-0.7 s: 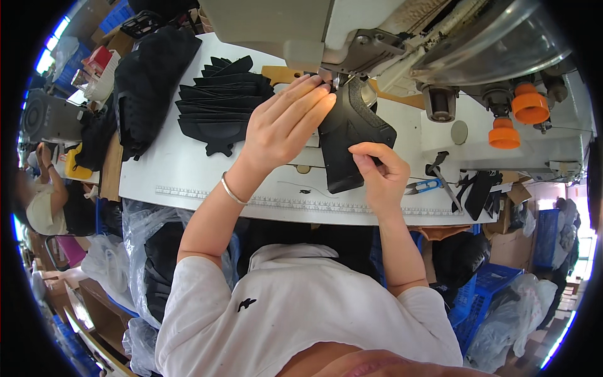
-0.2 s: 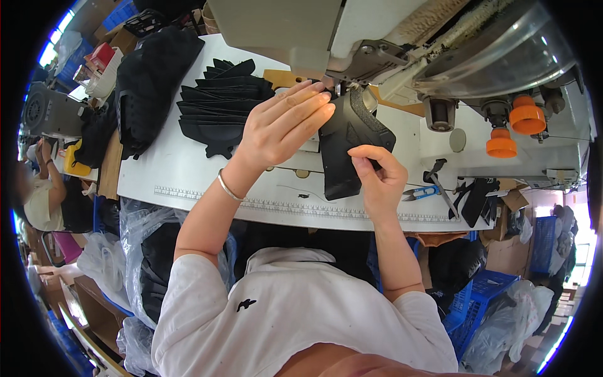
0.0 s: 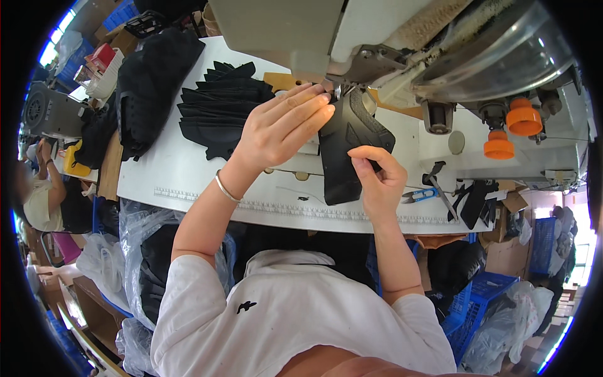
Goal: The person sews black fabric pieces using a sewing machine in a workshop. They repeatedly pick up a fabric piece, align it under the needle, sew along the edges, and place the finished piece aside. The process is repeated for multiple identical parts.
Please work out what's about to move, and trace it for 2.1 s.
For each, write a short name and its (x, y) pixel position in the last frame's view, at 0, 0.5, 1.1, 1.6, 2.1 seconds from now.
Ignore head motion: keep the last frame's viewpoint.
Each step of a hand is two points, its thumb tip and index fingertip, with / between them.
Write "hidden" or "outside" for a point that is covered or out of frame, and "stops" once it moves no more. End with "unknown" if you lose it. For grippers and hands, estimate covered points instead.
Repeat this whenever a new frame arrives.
black fabric shoe piece: (350, 141) (351, 141) (354, 139) (362, 131) (363, 120)
right hand: (353, 156)/(349, 151) (355, 145)/(349, 140) (359, 132)/(353, 126) (346, 145)/(366, 111) (368, 145)/(354, 113)

